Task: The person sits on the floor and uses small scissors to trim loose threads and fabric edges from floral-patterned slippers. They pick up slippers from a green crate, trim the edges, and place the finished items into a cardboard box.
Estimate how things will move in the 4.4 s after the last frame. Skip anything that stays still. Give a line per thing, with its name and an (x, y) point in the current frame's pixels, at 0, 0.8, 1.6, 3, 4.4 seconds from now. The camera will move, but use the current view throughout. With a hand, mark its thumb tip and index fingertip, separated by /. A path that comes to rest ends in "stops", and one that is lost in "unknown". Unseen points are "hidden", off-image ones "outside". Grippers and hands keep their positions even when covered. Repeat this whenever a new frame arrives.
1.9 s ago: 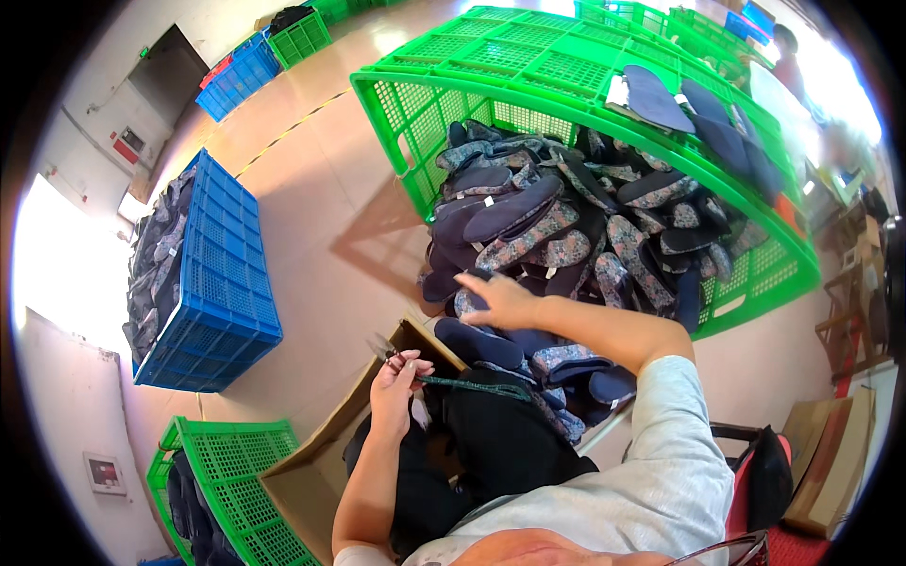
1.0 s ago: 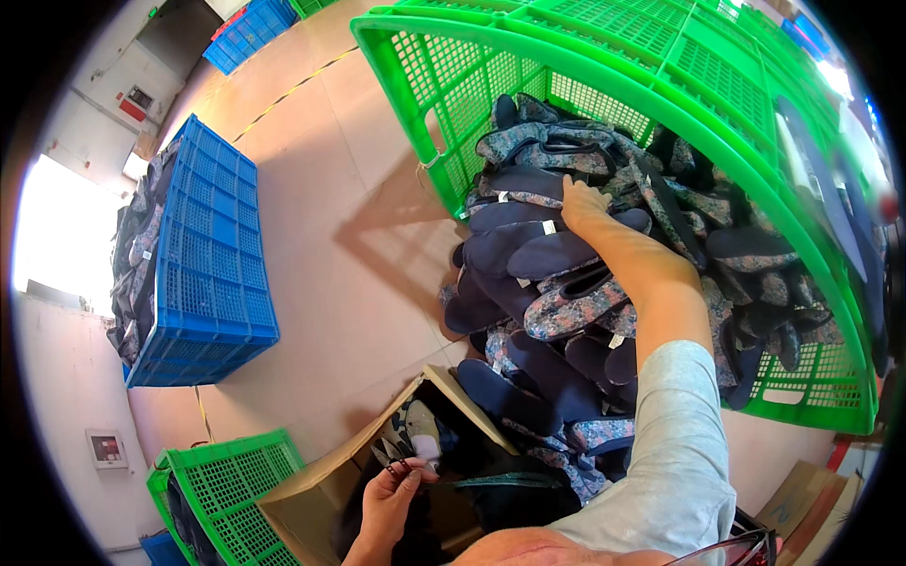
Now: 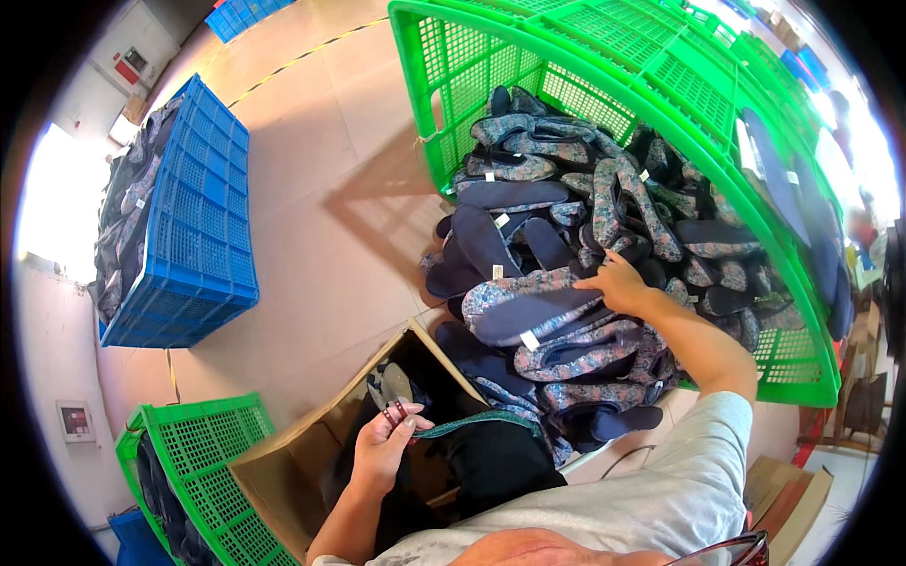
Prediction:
floral slipper with navy sole: (531, 308) (535, 336) hidden hidden hidden
floral slipper with navy lining: hidden hidden (428, 303) (428, 303) (379, 307)
left hand: (411, 418)/(420, 409) (412, 426)/(420, 417) (409, 426)/(419, 415) (398, 434)/(411, 424) (397, 433)/(409, 425)
right hand: (606, 286)/(578, 287) (561, 275)/(549, 281) (449, 270)/(463, 258) (441, 274)/(434, 255) (407, 323)/(416, 303)

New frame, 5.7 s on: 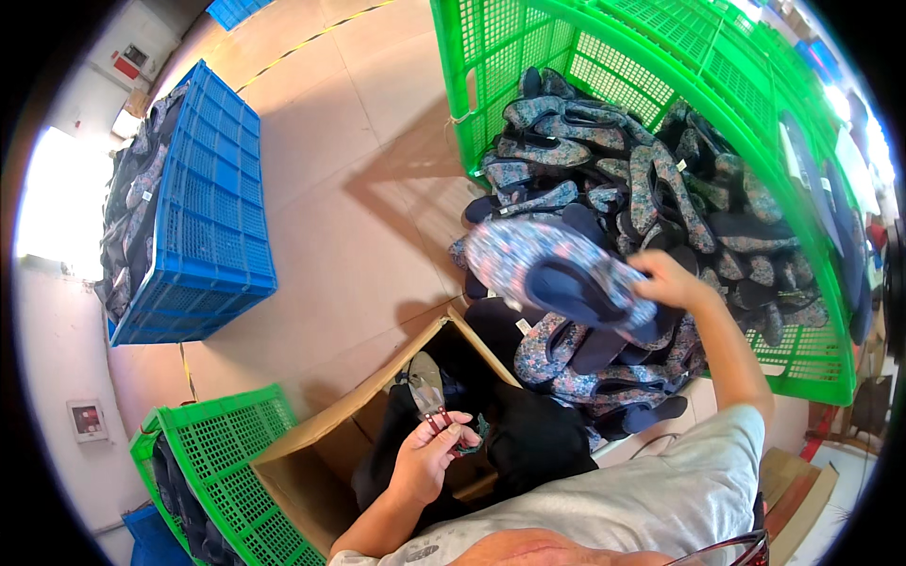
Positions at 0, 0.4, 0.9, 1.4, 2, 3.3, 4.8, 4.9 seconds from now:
floral slipper with navy lining: (552, 276) (578, 362) (550, 376) stops
navy-soled floral slipper: hidden hidden hidden (490, 208) (490, 208) (484, 213) (504, 204) (516, 196)
right hand: (624, 294)/(625, 289) (637, 385)/(640, 363) (537, 266)/(538, 251) (483, 230)/(493, 212) (500, 265)/(509, 267) (491, 224)/(488, 214) (516, 214)/(495, 199) (534, 211)/(506, 189)

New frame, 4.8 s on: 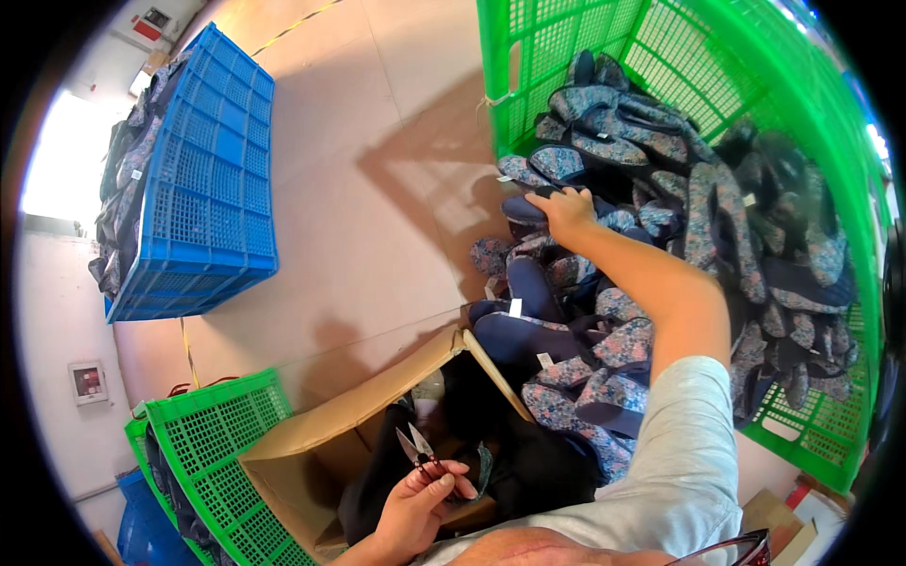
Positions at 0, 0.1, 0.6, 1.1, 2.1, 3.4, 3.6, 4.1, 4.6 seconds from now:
small red-handled thread scissors: (422, 453) (425, 453) (436, 465) (438, 469) (406, 462) stops
navy-soled floral slipper: (541, 208) (559, 204) (763, 321) (730, 341) hidden hidden hidden hidden hidden
floral slipper with navy sole and white tag: (493, 256) (493, 256) (493, 256) (493, 256) (493, 256) (493, 256) (493, 256) (495, 264) (534, 243)
left hand: (447, 479)/(460, 470) (451, 479)/(465, 471) (460, 484)/(474, 477) (459, 488)/(475, 480) (430, 487)/(441, 478) (429, 484)/(440, 475) (430, 483)/(442, 475) (433, 486)/(443, 476) (438, 484)/(450, 475)
right hand: (553, 220)/(530, 199) (576, 223)/(547, 192) (754, 345)/(762, 307) (752, 331)/(748, 301) (526, 224)/(536, 215) (497, 245)/(510, 237) (494, 254)/(500, 246) (511, 272)/(514, 260) (563, 265)/(545, 224)

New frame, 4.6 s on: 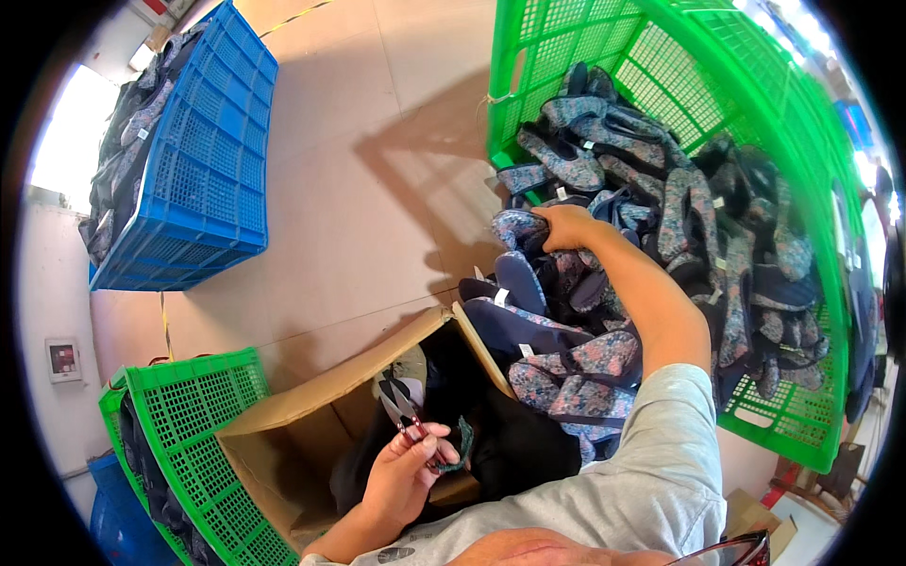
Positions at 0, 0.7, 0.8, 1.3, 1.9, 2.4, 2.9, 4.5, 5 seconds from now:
small red-handled thread scissors: (403, 415) (419, 417) (419, 416) (411, 415) (412, 423) (393, 415) (381, 412) (389, 409) (421, 421)
floral slipper with navy sole and white tag: (521, 229) (637, 376) (642, 408) (638, 397) (633, 431) hidden hidden hidden hidden
bunch of floral slippers: hidden hidden hidden hidden hidden (535, 213) (518, 223) (503, 170) (713, 342)
left hand: (431, 440)/(442, 431) (444, 430)/(451, 423) (445, 428)/(452, 422) (436, 427)/(444, 418) (437, 438)/(446, 431) (417, 443)/(427, 435) (402, 433)/(414, 424) (409, 433)/(422, 425) (441, 438)/(451, 430)
right hand: (546, 251)/(531, 215) (657, 385)/(660, 367) (662, 414)/(666, 396) (649, 426)/(641, 421) (669, 329)/(664, 326) (538, 250)/(528, 235) (520, 249)/(517, 223) (545, 183)/(532, 165) (717, 335)/(731, 280)

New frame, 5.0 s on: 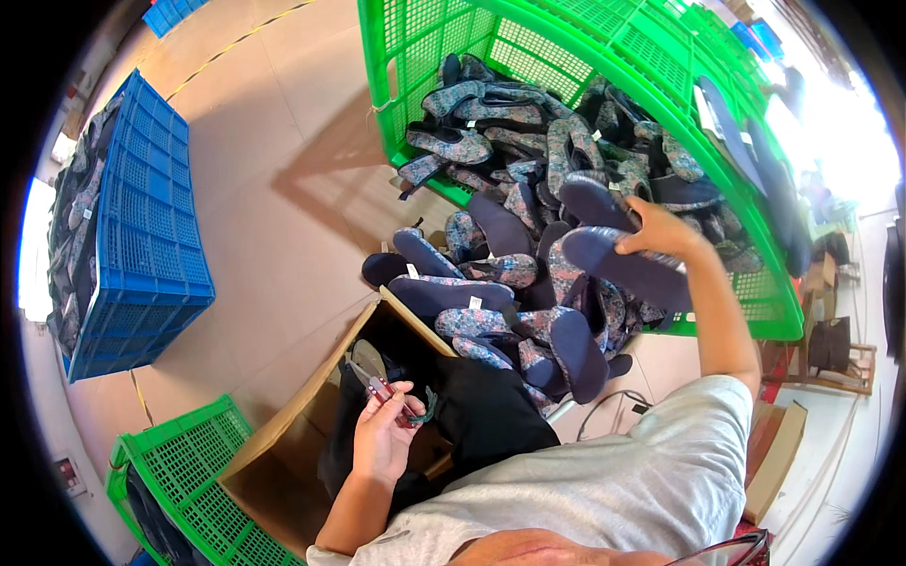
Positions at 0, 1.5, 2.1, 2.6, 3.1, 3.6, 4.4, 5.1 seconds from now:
small red-handled thread scissors: (375, 385) (345, 390) (356, 395) (350, 405) (358, 440) (396, 472) (318, 499) (329, 500)
bunch of floral slippers: (620, 252) (594, 232) stops
floral slipper with heel loop: (389, 269) (394, 278) (414, 215) (598, 336) (582, 353) (589, 374) (573, 376) (557, 380)
left hand: (395, 395)/(403, 387) (370, 403)/(378, 392) (377, 400)/(384, 390) (372, 404)/(376, 396) (386, 442)/(390, 435) (419, 476)/(423, 469) (333, 504)/(336, 492) (345, 508)/(326, 487)
right hand: (620, 244)/(622, 195) (411, 287)/(416, 278) (417, 214)/(426, 198) (595, 296)/(601, 261) (575, 333)/(603, 303) (599, 347)/(625, 320) (581, 352)/(591, 334) (559, 346)/(568, 325)

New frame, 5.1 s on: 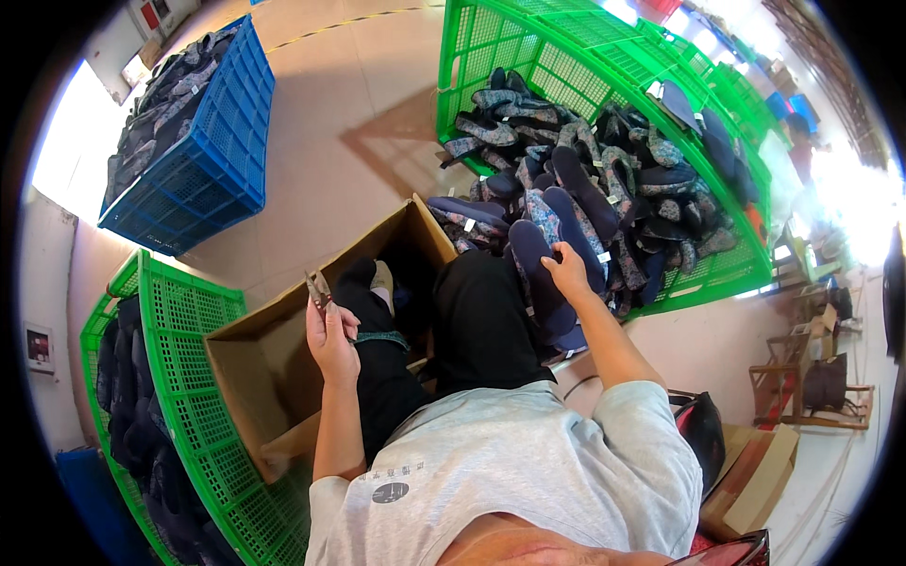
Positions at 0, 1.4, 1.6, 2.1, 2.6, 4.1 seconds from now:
small red-handled thread scissors: (320, 294) (325, 321) (376, 340) (388, 343) (439, 307) (418, 339)
floral slipper with heel loop: (538, 276) (343, 390) (377, 408) (380, 414) (379, 415) (369, 408)
left hand: (330, 305)/(323, 283) (328, 357)/(335, 338) (372, 378)/(385, 364) (389, 377)/(396, 357) (382, 371)/(388, 354) (383, 337)/(370, 345)
right hand: (544, 258)/(554, 246) (360, 367)/(349, 368) (388, 336)/(374, 335) (393, 344)/(379, 351) (438, 306)/(428, 309) (424, 335)/(409, 344)

